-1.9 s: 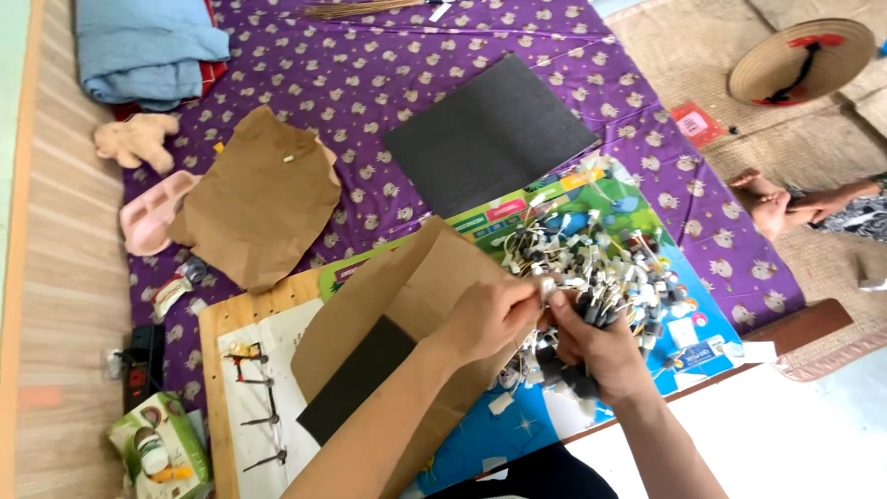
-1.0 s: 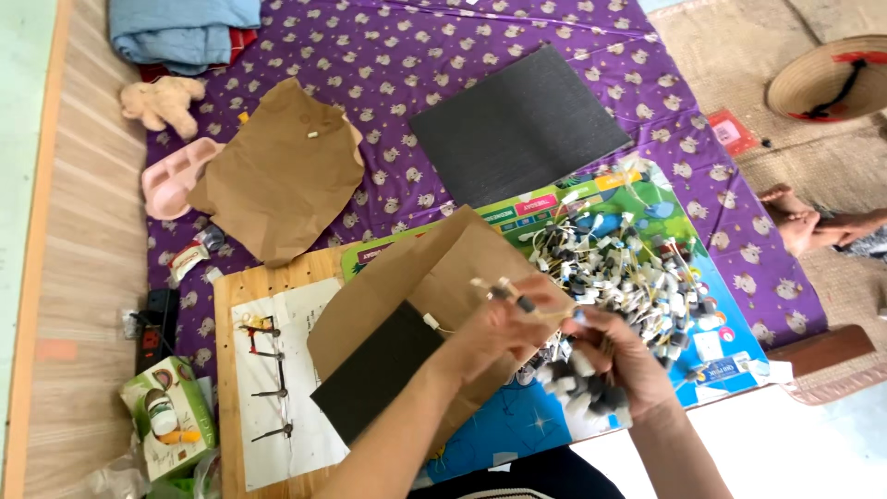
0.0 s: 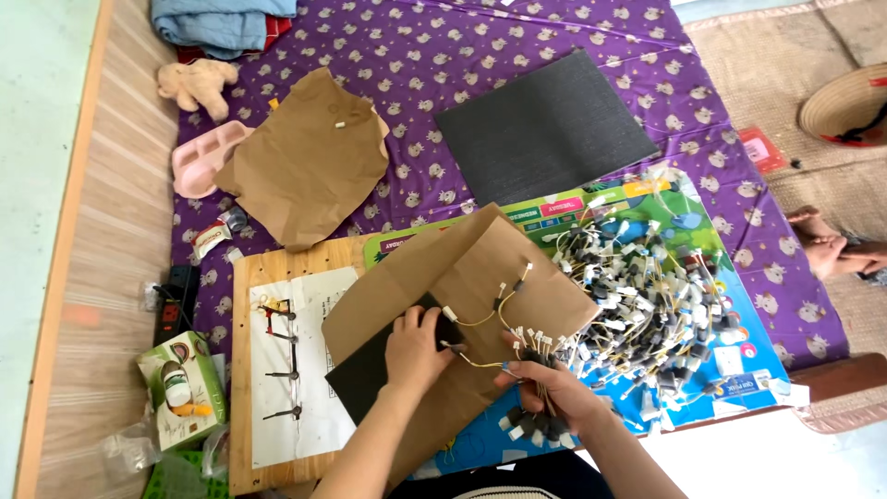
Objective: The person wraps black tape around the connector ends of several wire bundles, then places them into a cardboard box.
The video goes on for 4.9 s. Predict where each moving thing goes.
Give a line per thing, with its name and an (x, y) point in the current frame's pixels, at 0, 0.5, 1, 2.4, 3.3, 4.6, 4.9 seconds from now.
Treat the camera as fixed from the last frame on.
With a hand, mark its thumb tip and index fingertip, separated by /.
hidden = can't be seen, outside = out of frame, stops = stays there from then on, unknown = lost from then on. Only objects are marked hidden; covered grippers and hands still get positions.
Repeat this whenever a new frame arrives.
bunch of black-taped wires: (538, 392) (537, 391) (542, 408) (569, 398) (561, 423) (579, 409) (575, 405)
yellow wire with white connectors: (478, 363) (480, 360) (462, 427) (484, 312) (431, 392) (457, 345) (444, 360)
black foam tape strip: hidden (376, 282) (480, 323) hidden (481, 371) (515, 347) (509, 359)
left hand: (461, 347)/(438, 311) (350, 277)/(350, 286) (463, 357)/(470, 335) (510, 357)/(473, 387) (466, 338)/(478, 325) (521, 407)/(528, 374) (508, 395)/(514, 335)
right hand: (512, 366)/(503, 337) (507, 365)/(502, 379) (526, 407)/(491, 347) (507, 394)/(522, 376) (513, 409)/(517, 399) (542, 368)/(542, 377) (536, 362)/(535, 373)

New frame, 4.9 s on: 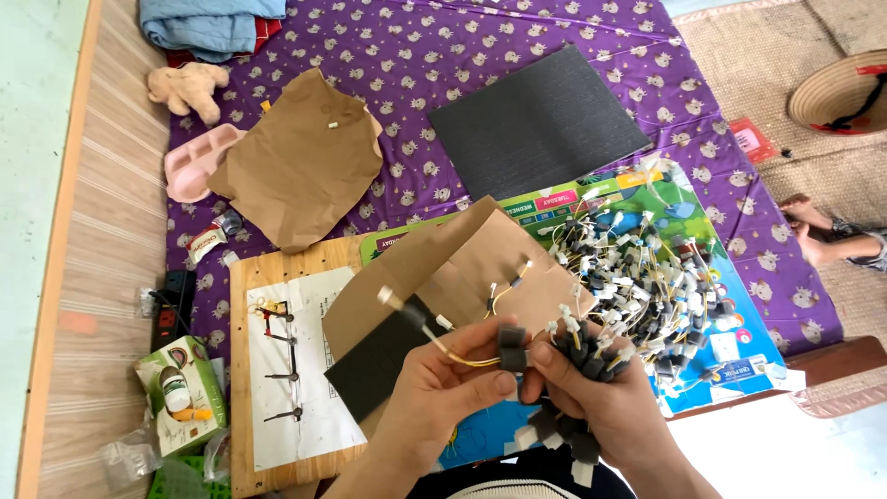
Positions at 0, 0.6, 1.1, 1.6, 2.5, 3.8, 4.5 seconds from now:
bunch of black-taped wires: (578, 391) (556, 399) (554, 377) (544, 375) (557, 365) (526, 372) (541, 377)
yellow wire with white connectors: (446, 351) (435, 407) (513, 387) hidden hidden hidden hidden
yellow wire with white connectors: (489, 309) (489, 309) (489, 309) (489, 309) (472, 293) (483, 297) (468, 312)
black foam tape strip: (511, 348) (498, 371) hidden hidden hidden hidden hidden
black foam tape strip: hidden hidden hidden hidden hidden (453, 307) (470, 370)
left hand: (512, 383)/(516, 324) (518, 377)/(510, 369) (534, 418)/(489, 463) (538, 387)/(516, 415) (482, 290)/(479, 297) (428, 324)/(431, 320) (501, 336)/(498, 352)
right hand: (539, 350)/(538, 361) (514, 347)/(525, 403) (522, 336)/(507, 339) (523, 338)/(488, 352) (531, 336)/(517, 315) (504, 346)/(496, 337) (511, 342)/(492, 315)

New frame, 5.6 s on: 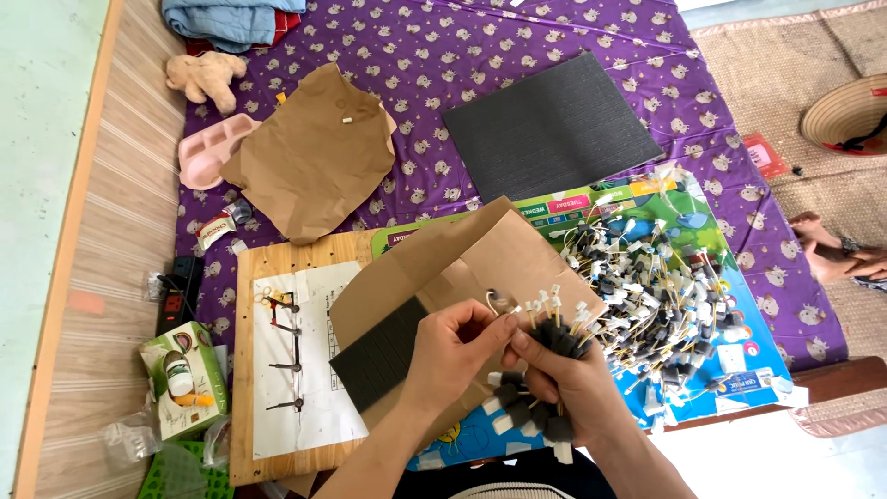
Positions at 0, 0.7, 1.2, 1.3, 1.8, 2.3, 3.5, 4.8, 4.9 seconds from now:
bunch of black-taped wires: (550, 371) (563, 398) (576, 385) (579, 383) (584, 372) (578, 379) (575, 373) (542, 371) (552, 371)
yellow wire with white connectors: (495, 304) (445, 354) (487, 352) (483, 350) (479, 325) (474, 299) (451, 314) hidden hidden
yellow wire with white connectors: (502, 301) (502, 301) (502, 301) (502, 301) (502, 301) (502, 301) (502, 301) (483, 320) (497, 325)
black foam tape strip: hidden (486, 356) (520, 354) (522, 348) (534, 340) (527, 328) hidden hidden hidden
left hand: (516, 319)/(503, 343) (479, 318)/(496, 323) (519, 336)/(514, 320) (516, 324)/(514, 310) (535, 389)/(534, 375) (533, 370)/(535, 353) (509, 352)/(518, 378) (498, 337)/(492, 343) (454, 336)/(441, 332)
right hand: (517, 336)/(508, 331) (521, 390)/(514, 374) (538, 363)/(541, 363) (542, 358)/(542, 359) (544, 344)/(560, 346) (554, 349)/(543, 357) (554, 322)/(525, 351) (512, 347)/(515, 353) (528, 344)/(526, 335)

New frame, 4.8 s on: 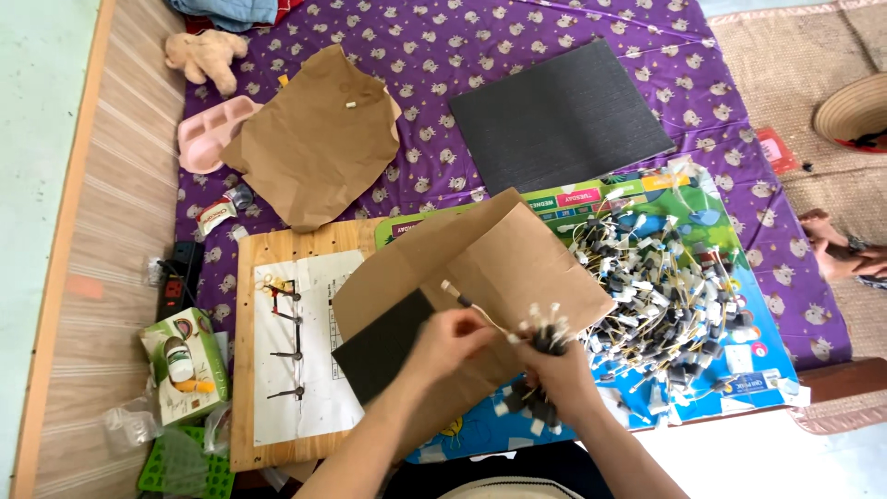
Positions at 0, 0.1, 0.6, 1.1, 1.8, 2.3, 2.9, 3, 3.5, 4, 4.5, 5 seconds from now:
bunch of black-taped wires: (543, 367) (553, 367) (537, 370) (529, 387) (536, 404) (546, 382) (552, 386) (552, 386) (544, 377) (547, 357) (561, 373) (575, 380)
yellow wire with white connectors: (485, 316) (499, 321) (502, 307) (479, 320) (469, 343) (499, 294) (492, 297) (492, 296) (496, 283) (487, 283) (478, 310) (492, 304)
black foam tape strip: hidden hidden (367, 274) (484, 354) (477, 353) (469, 378) (507, 336) (507, 336) (476, 369) (481, 348) (499, 330) (519, 329)
left hand: (499, 332)/(493, 338) (454, 330)/(441, 325) (330, 271)/(324, 253) (466, 314)/(486, 321) (468, 315)/(459, 274) (492, 345)/(476, 369) (517, 341)/(509, 367) (516, 340)/(503, 367) (509, 320)/(497, 350) (485, 325)/(491, 333) (498, 333)/(498, 300) (525, 306)/(479, 344)
right hand: (513, 342)/(516, 348) (529, 340)/(528, 330) (514, 339)/(515, 347) (512, 364)/(490, 345) (519, 383)/(478, 347) (529, 339)/(519, 340) (528, 342)/(515, 342) (529, 342)/(515, 341) (505, 346)/(517, 354) (515, 327)/(521, 333) (523, 354)/(517, 353) (531, 363)/(534, 349)

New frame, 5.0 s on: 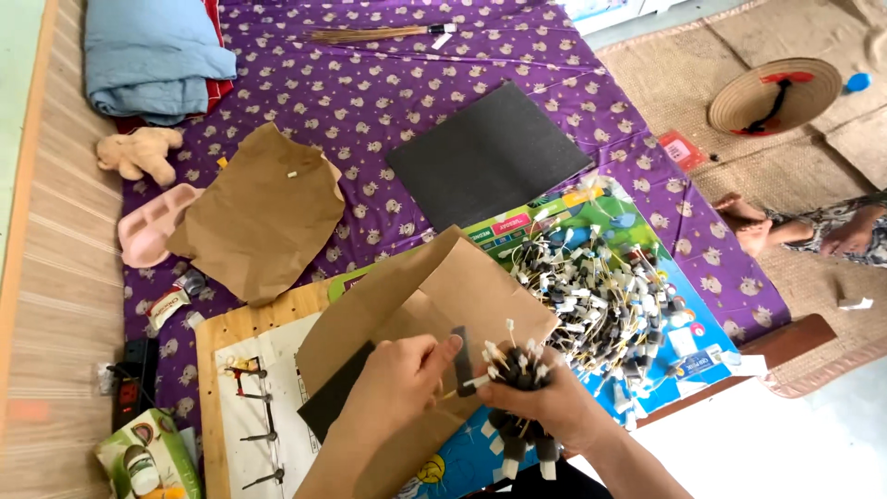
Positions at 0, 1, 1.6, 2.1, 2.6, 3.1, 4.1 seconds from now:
bunch of black-taped wires: (523, 399) (532, 382) (528, 392) (522, 394) (526, 382) (621, 356) (644, 373)
yellow wire with white connectors: (420, 346) (445, 329) (425, 358) (424, 374) (434, 351) hidden hidden
black foam tape strip: (462, 362) (480, 360) (472, 361) (470, 374) hidden hidden hidden
left hand: (460, 340)/(426, 385) (482, 401)/(485, 389) (480, 397)/(479, 343) (482, 396)/(479, 366) (460, 399)/(459, 429) (517, 371)/(517, 386) (611, 258)/(595, 260)
right hand: (479, 392)/(481, 378) (500, 348)/(504, 360) (490, 373)/(493, 366) (484, 361)/(489, 388) (494, 345)/(477, 332) (602, 335)/(605, 339) (625, 342)/(628, 355)

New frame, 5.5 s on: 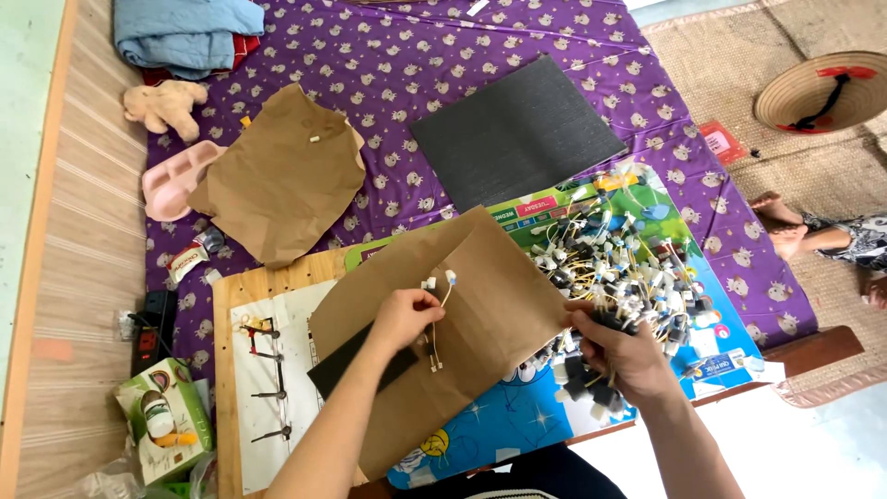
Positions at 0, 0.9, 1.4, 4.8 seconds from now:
bunch of black-taped wires: (599, 358) (540, 360) (463, 341) (299, 386)
yellow wire with white connectors: (427, 326) (431, 323) (412, 343) hidden
left hand: (444, 315)/(441, 309) (438, 341)/(435, 346) (426, 344)/(426, 349) outside
right hand: (573, 315)/(568, 304) (507, 335)/(496, 339) (449, 357)/(440, 349) (272, 421)/(278, 406)

